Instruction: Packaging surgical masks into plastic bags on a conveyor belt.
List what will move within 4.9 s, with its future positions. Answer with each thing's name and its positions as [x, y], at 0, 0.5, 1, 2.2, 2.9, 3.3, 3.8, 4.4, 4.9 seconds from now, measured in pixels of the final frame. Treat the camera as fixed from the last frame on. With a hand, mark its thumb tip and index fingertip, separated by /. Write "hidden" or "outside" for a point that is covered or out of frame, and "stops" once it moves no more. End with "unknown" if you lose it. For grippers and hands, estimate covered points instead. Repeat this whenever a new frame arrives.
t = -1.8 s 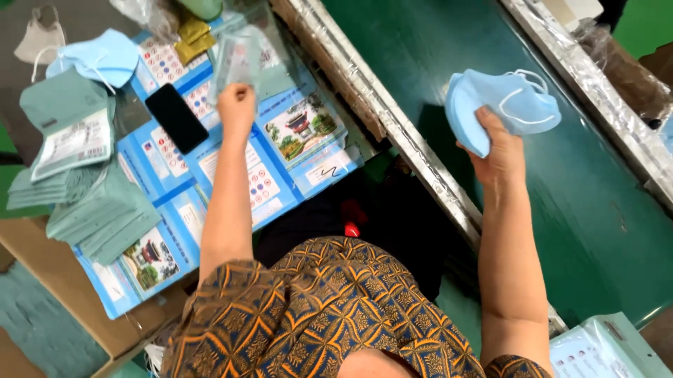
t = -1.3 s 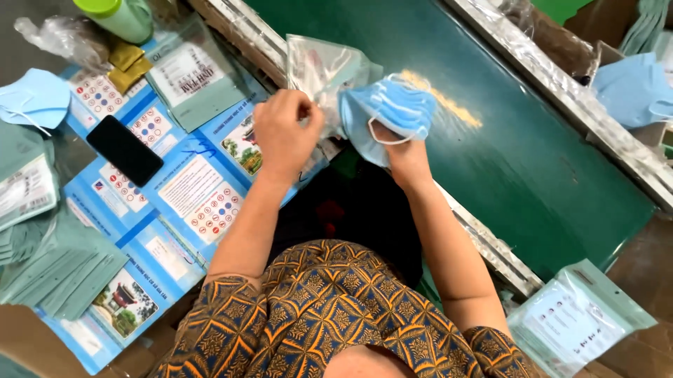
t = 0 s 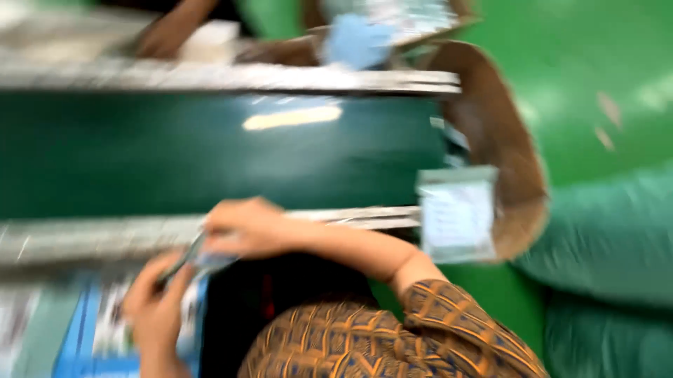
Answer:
stack of blue masks: [213, 258] [211, 291] [242, 276] hidden hidden hidden hidden hidden hidden
clear and green plastic bag: [198, 257] [215, 280] [239, 267] hidden hidden hidden hidden hidden hidden
right hand: [209, 253]/[210, 237] [201, 268]/[204, 256] [248, 247]/[234, 231] [210, 215]/[203, 205] [209, 213]/[205, 202] [208, 218]/[205, 208] [213, 204]/[203, 197] [209, 208]/[203, 204] [201, 208]/[194, 201]

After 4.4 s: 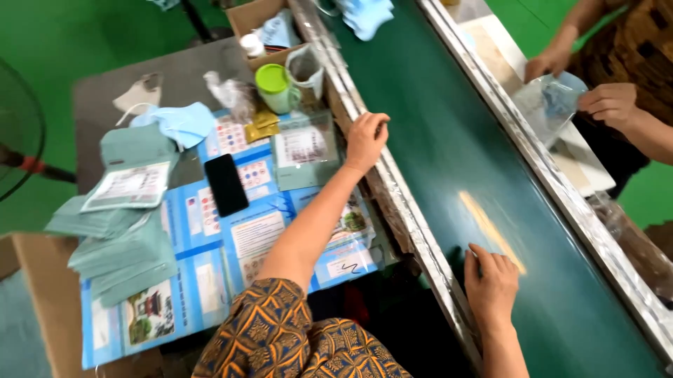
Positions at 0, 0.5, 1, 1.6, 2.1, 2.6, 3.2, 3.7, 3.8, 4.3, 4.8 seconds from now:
stack of blue masks: [365, 15] [365, 15] [379, 12] [449, 79] [524, 231] [525, 221] [507, 240] [490, 241] [485, 235] [507, 257] [535, 273]
single blue mask: hidden hidden hidden hidden [424, 107] [424, 107] [483, 179] hidden hidden hidden hidden
left hand: [385, 124]/[386, 119] [389, 110]/[388, 99] [379, 8]/outside [419, 138]/[437, 95] [451, 238]/[473, 189] [441, 202]/[467, 160] [445, 176]/[443, 168] [434, 237]/[453, 196] [431, 235]/[449, 195] [463, 245]/[457, 232] [454, 237]/[455, 231]
right hand: [469, 253]/[472, 247] [469, 248]/[473, 241] [467, 247]/[473, 239] [465, 237]/[469, 231] [482, 246]/[495, 234] [479, 231]/[488, 224] [463, 240]/[474, 228] [440, 237]/[510, 207] [440, 242]/[478, 217] [465, 232]/[483, 226] [468, 234]/[482, 223]

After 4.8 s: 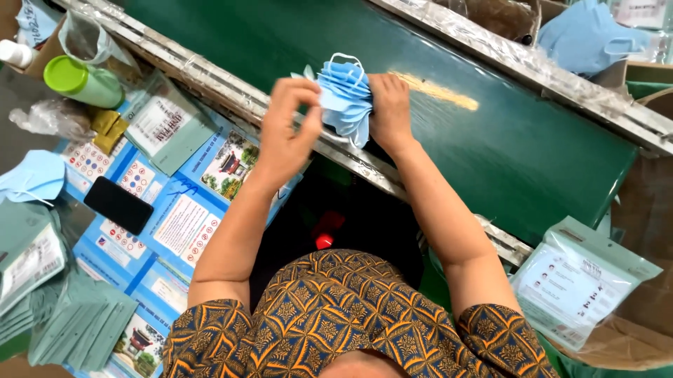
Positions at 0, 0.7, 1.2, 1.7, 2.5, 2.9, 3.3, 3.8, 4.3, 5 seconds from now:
stack of blue masks: [345, 97] [386, 82] [402, 81] [387, 66] [361, 124] [404, 51] [388, 72] [386, 80] [326, 139] [364, 151]
clear and green plastic bag: [165, 124] [165, 124] [165, 124] [165, 124] [165, 124] [165, 124] [170, 113] [178, 116] [268, 133] [309, 173]
single blue mask: [328, 100] [287, 256] [209, 253] [132, 226] outside stops
left hand: [320, 111]/[318, 104] [312, 196]/[312, 205] [207, 217]/[197, 202] [138, 137]/[81, 117] [312, 144]/[310, 116] [187, 145]/[185, 141] [188, 132]/[188, 130] [193, 131]/[193, 131] [274, 156]/[270, 153] [288, 171]/[290, 166]
right hand: [359, 99]/[363, 79] [373, 104]/[373, 94] [384, 98]/[390, 74] [373, 93]/[380, 75] [357, 129]/[349, 112] [390, 71]/[386, 68] [380, 78]/[369, 81] [376, 88]/[373, 82] [320, 160]/[317, 146] [348, 178]/[341, 164]

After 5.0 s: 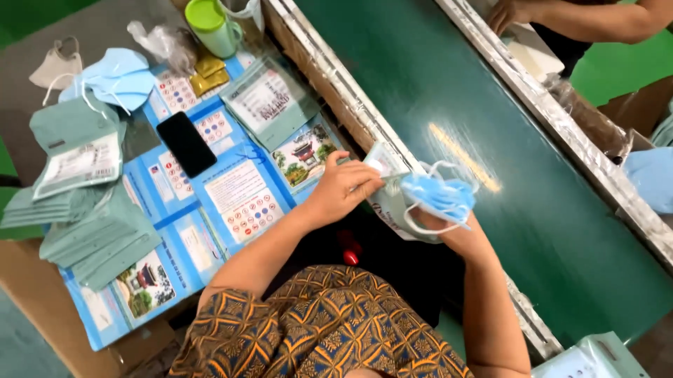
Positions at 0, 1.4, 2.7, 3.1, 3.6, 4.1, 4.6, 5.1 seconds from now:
stack of blue masks: [439, 197] [376, 224] hidden [359, 225] [408, 229] [495, 225] stops
clear and green plastic bag: [400, 194] [375, 215] [373, 211] [361, 216] [412, 214] [504, 221] stops
left hand: [378, 185]/[378, 181] [373, 193]/[374, 181] [364, 219]/[361, 217] [349, 211]/[345, 211] [372, 211]/[374, 208] [94, 103]/[91, 100] [295, 47]/[280, 14] outside
right hand: [414, 214]/[412, 200] [401, 218]/[405, 211] [373, 223]/[376, 215] [383, 219]/[383, 214] [445, 210]/[443, 204] [516, 227]/[520, 210] [403, 183]/[407, 170] [410, 175]/[411, 167]

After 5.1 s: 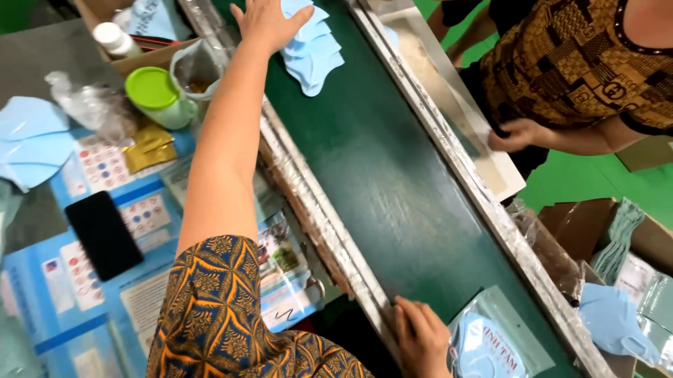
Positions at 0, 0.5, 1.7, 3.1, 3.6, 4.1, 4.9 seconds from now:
stack of blue masks: [308, 47] [383, 119] [494, 297] [509, 333] [479, 317] [473, 314] [493, 296]
single blue mask: hidden [340, 79] [340, 79] [428, 219] hidden hidden hidden
clear and green plastic bag: [223, 230] [223, 230] [223, 230] [223, 230] [223, 230] [223, 230] [225, 205]
left hand: [309, 16]/outside [367, 154]/[378, 119] [417, 274]/[435, 252] [423, 225]/[428, 213] [405, 293]/[430, 230] [416, 274]/[428, 238] [241, 221]/[245, 207]
right hand: [399, 307]/[401, 299] [397, 299]/[398, 294] [475, 277]/[485, 269] [480, 306]/[488, 284] [423, 290]/[476, 253] [418, 278]/[452, 254] [477, 272]/[471, 258]

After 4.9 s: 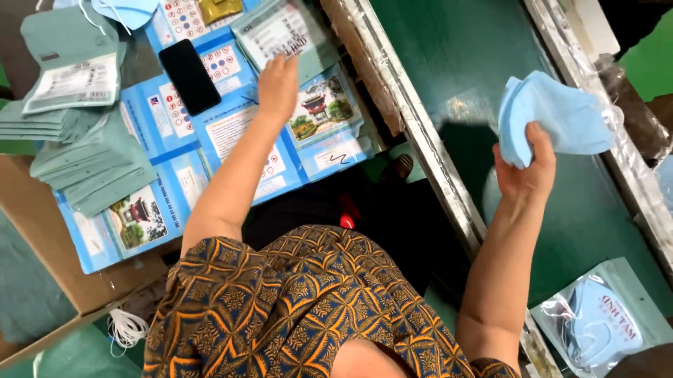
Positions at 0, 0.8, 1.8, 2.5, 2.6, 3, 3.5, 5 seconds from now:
stack of blue masks: [552, 118] [441, 124] [398, 178] [398, 157] [430, 173] hidden hidden hidden
clear and green plastic bag: [282, 40] [405, 62] [405, 167] [404, 140] [440, 163] hidden hidden hidden
left hand: [294, 77]/[298, 61] [389, 104]/[382, 103] [412, 149]/[413, 137] [388, 104]/[392, 95] [418, 123]/[427, 109] [450, 120]/[454, 115] [456, 103]/[461, 96] [457, 110]/[461, 103]
right hand: [534, 125]/[529, 117] [431, 135]/[437, 116] [425, 168]/[431, 156] [504, 161]/[502, 154] [516, 169]/[514, 162] [591, 284]/[615, 275] [454, 130]/[459, 125] [453, 135]/[459, 126]

